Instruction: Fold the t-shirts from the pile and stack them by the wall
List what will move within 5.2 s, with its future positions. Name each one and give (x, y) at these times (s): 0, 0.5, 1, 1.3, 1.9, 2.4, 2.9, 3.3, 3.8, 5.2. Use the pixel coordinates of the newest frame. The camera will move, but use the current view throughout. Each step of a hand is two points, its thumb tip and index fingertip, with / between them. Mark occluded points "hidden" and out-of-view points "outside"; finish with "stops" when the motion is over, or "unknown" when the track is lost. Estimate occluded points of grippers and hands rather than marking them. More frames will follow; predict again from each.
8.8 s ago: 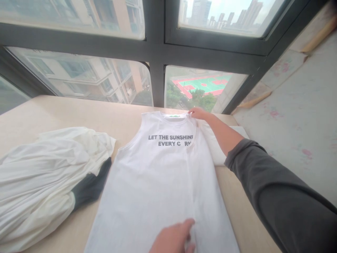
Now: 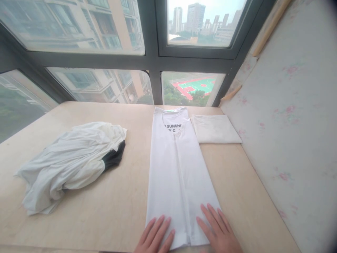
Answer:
white sleeveless printed t-shirt: (179, 172) (179, 172) (180, 173) (180, 173) (180, 173) (180, 186) (183, 203) (179, 178) (180, 175) (178, 188)
right hand: (201, 248)/(194, 221) outside/(192, 244) (191, 251)/(189, 249) (192, 250)/outside outside/(190, 246) outside (250, 247)/(239, 235) (204, 160)/(201, 153) (204, 159)/(201, 152) (185, 190)/(180, 175)

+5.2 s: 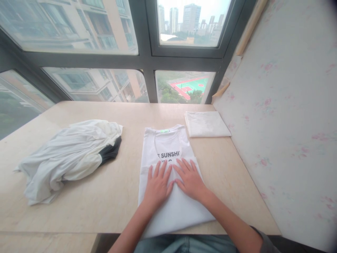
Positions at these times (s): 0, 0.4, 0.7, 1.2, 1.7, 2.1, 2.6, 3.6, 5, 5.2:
white sleeveless printed t-shirt: (171, 177) (172, 181) (173, 180) (172, 180) (170, 179) (170, 179) (171, 190) (166, 158) (166, 156) (175, 143)
left hand: (172, 180)/(172, 165) (158, 155)/(155, 147) (154, 138)/(152, 131) (155, 139)/(153, 130) (154, 184)/(155, 175) (141, 238)/(155, 227) (127, 234)/(133, 225) (154, 149)/(151, 140) (147, 155)/(146, 158) (156, 143)/(156, 145)
right hand: (177, 178)/(173, 166) (182, 154)/(179, 147) (179, 135)/(178, 129) (178, 136)/(177, 129) (193, 177)/(185, 171) (206, 235)/(197, 216) (222, 217)/(216, 213) (181, 146)/(179, 138) (190, 148)/(188, 146) (202, 135)/(200, 133)

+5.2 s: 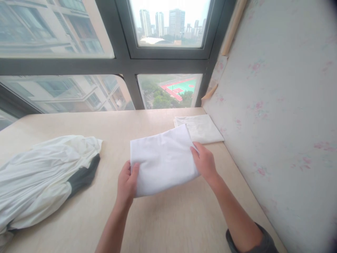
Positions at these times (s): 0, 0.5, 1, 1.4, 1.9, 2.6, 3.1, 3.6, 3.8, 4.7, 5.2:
white sleeveless printed t-shirt: (163, 160) (196, 130) (193, 130) (197, 127) (198, 131) (198, 131) (198, 131) (198, 131) (198, 131) (195, 131) (193, 130)
left hand: (140, 163)/(141, 163) (181, 132)/(177, 127) (178, 135)/(174, 127) (195, 140)/(192, 135) (173, 170)/(173, 160) (165, 190)/(168, 185) (164, 192)/(167, 190) stops
right hand: (193, 147)/(191, 144) (217, 124)/(216, 118) (209, 133)/(209, 128) (197, 135)/(195, 131) (189, 162)/(185, 154) (186, 189)/(181, 178) (186, 189)/(180, 178) (187, 189)/(181, 179) (190, 177)/(185, 169) (198, 130)/(198, 132) (204, 124)/(204, 125)

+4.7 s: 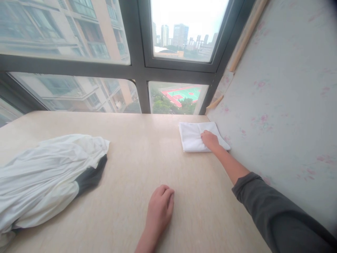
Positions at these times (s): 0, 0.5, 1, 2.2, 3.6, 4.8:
white sleeveless printed t-shirt: (200, 137) (199, 137) (206, 119) (183, 166) (107, 169) (133, 174)
left hand: (172, 196)/(174, 197) (172, 196)/(174, 197) (172, 196)/(174, 198) (168, 190)/(170, 188) unknown
right hand: (203, 137)/(202, 139) (210, 132)/(209, 132) (227, 102)/(224, 102) (234, 23)/(219, 33) outside/(99, 38) (138, 35)/(140, 58)

